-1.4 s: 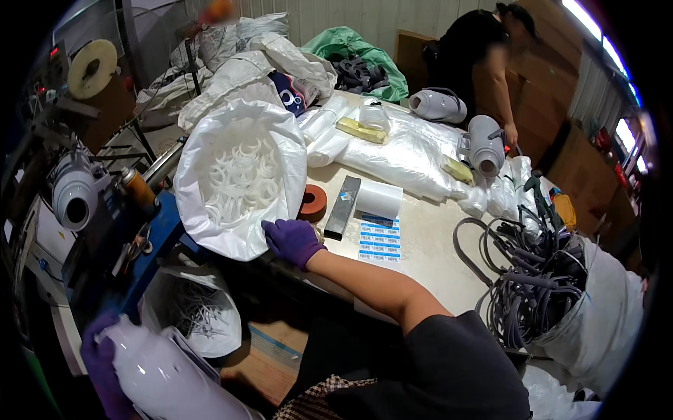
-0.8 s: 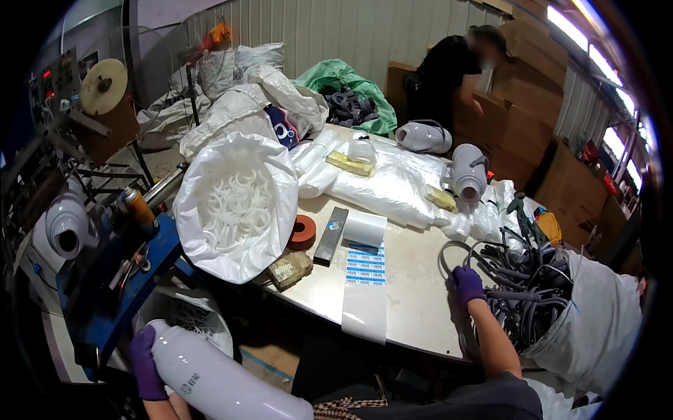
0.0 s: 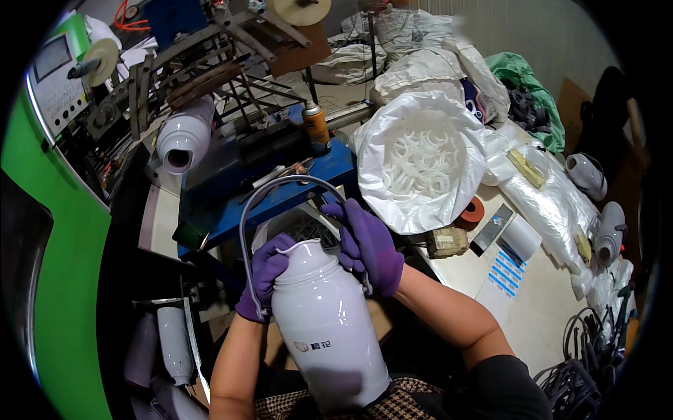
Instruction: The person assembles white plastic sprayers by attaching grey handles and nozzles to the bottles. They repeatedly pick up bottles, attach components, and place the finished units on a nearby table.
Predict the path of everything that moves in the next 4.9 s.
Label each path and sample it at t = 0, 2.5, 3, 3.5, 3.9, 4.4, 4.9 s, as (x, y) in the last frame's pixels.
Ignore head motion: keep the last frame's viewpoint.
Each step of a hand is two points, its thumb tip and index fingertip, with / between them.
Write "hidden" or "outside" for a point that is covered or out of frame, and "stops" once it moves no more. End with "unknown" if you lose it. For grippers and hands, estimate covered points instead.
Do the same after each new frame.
white plastic flask body: (328, 325) (459, 233) hidden hidden hidden hidden hidden
white plastic flask body: (176, 341) (176, 341) (179, 341) (160, 344) (243, 322) (305, 309) (315, 261)
left hand: (284, 261)/(296, 255) (229, 329)/(235, 316) (180, 379)/(191, 379) (166, 367)/(162, 374) (289, 342)/(260, 314) (359, 343)/(348, 316) (328, 276)/(303, 249)
right hand: (352, 203)/(324, 220) (477, 198)/(473, 185) unknown

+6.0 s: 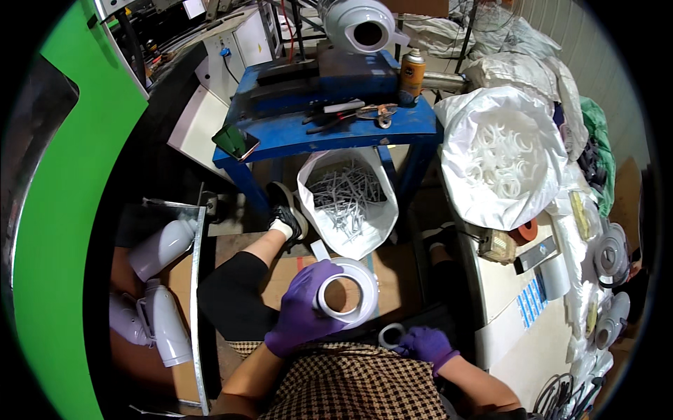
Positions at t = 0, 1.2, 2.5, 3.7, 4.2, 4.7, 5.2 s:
white plastic flask body: (357, 23) (357, 23) (357, 23) (369, 49) (427, 281) (417, 280) (346, 261)
white plastic flask body: (347, 292) (342, 275) (500, 250) (239, 155) (366, 13) (459, 24) (459, 24)
translucent white ring: (392, 336) (361, 315) hidden hidden hidden hidden hidden
left hand: (352, 311)/(340, 272) (377, 326)/(376, 288) (427, 314)/(439, 331) (207, 258)/(191, 228) (380, 74)/(389, 42) (425, 221)/(449, 189) (321, 163)/(333, 160)
right hand: (399, 352)/(400, 342) (365, 323)/(364, 315) (524, 217)/(521, 218) (395, 129)/(406, 103) (488, 212)/(490, 219) (482, 196)/(476, 183) (497, 228)/(504, 210)

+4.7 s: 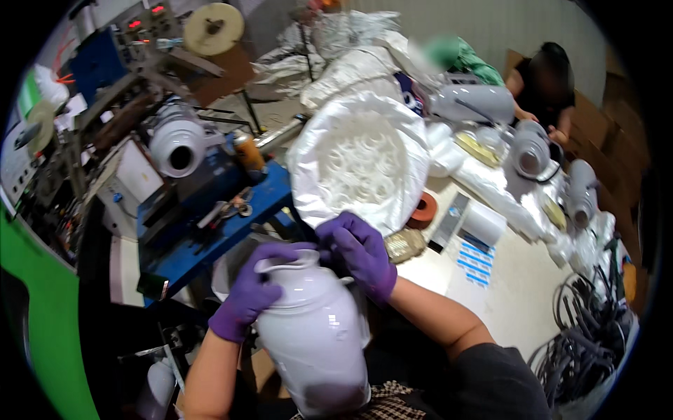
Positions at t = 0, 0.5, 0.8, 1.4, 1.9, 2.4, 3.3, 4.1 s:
white plastic flask body: (313, 336) (283, 340) (277, 347) (308, 348) (269, 374) (271, 372) (283, 362) (260, 371)
grey arched handle: hidden (566, 285) (559, 296) (378, 187) (166, 246) (167, 262) (195, 251) (226, 281)
left hand: (285, 292)/(294, 253) (205, 282)/(217, 271) (205, 289)/(224, 282) (257, 273)/(271, 264) (229, 307)/(244, 296) (229, 304)/(247, 293) (210, 289)/(228, 263) (215, 318)/(223, 307)
right hand: (329, 237)/(320, 229) (394, 232)/(387, 215) (569, 265)/(570, 261) (463, 196)/(451, 193) (252, 258)/(251, 260) (258, 269)/(254, 276) (307, 242)/(270, 258) (278, 268)/(255, 271)

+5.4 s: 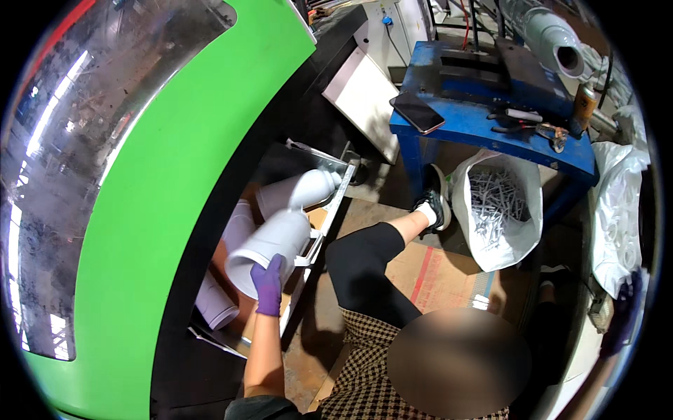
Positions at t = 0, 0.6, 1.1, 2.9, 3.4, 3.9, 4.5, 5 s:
white plastic flask body: (269, 252) (535, 276) (519, 326) (545, 278) (534, 294) (512, 271) (506, 323) (555, 313)
translucent white ring: hidden hidden hidden (625, 227) (521, 316) (506, 321) hidden hidden
left hand: (278, 259)/(273, 252) (439, 296)/(445, 263) (487, 351)/(507, 296) (513, 300)/(515, 257) (511, 317)/(522, 276) (511, 318)/(528, 292) (481, 352)/(502, 327) (489, 354)/(510, 328)

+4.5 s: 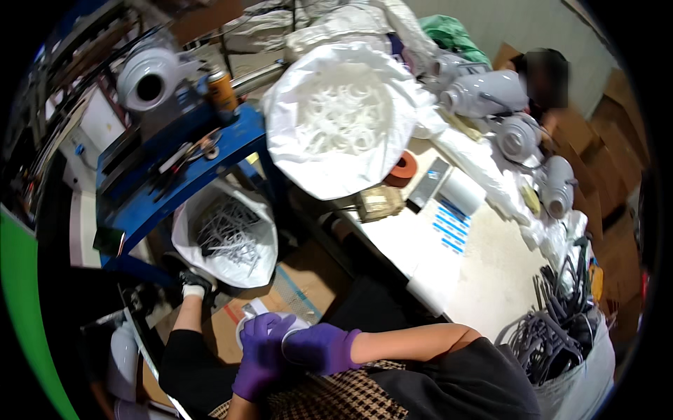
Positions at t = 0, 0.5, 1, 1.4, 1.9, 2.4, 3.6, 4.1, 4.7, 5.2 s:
white plastic flask body: (150, 76) (150, 76) (150, 76) (150, 76) (150, 76) (162, 60) (253, 334) (209, 292) (234, 306) (229, 302)
white plastic flask body: (271, 331) (298, 297) (372, 242) (377, 244) (351, 237) (132, 278) (95, 98) stops
bunch of grey handles: hidden hidden hidden hidden hidden hidden hidden (540, 343) (526, 349) (518, 277)
blue and white sticker: hidden hidden (460, 253) (403, 190) (392, 168) hidden hidden hidden hidden hidden
left hand: (304, 349)/(292, 321) (297, 354)/(268, 337) (327, 324)/(359, 334) (336, 321)/(365, 335) (310, 346)/(304, 312) (187, 356)/(163, 334) (232, 295)/(257, 296) (124, 240)/(140, 227) (161, 235)/(182, 227) (146, 228)/(175, 223)
right hand: (305, 364)/(289, 354) (426, 260)/(429, 245) (448, 243)/(452, 239) (410, 181)/(411, 185) (393, 150)/(395, 157) (177, 110)/(180, 86) (318, 216)/(320, 181) (429, 207)/(437, 185) (525, 346)/(525, 332) (528, 259)/(535, 253)

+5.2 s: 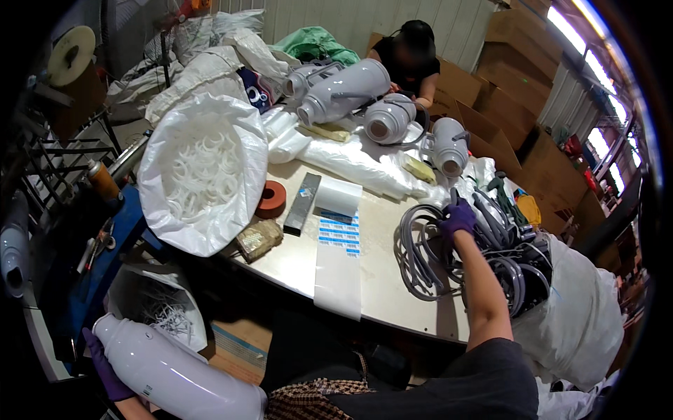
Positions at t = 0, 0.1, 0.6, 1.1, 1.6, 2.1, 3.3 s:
white plastic flask body: (177, 373) (166, 369) (191, 370) (178, 375) (201, 374) (173, 393) (163, 397)
grey arched handle: hidden hidden (414, 181) (354, 194) (228, 224) (84, 265) (53, 250)
left hand: (84, 328)/(104, 317) (75, 324)/(96, 315) (101, 318)/(118, 306) (87, 331)/(106, 323) (120, 319)/(133, 310) (103, 337)/(116, 314) (94, 353)/(92, 325)
right hand: (441, 225)/(447, 216) (446, 220)/(452, 212) (445, 209)/(454, 190) (432, 211)/(449, 205) (470, 154)/(471, 148) (141, 285)/(128, 273) (119, 294)/(113, 288)

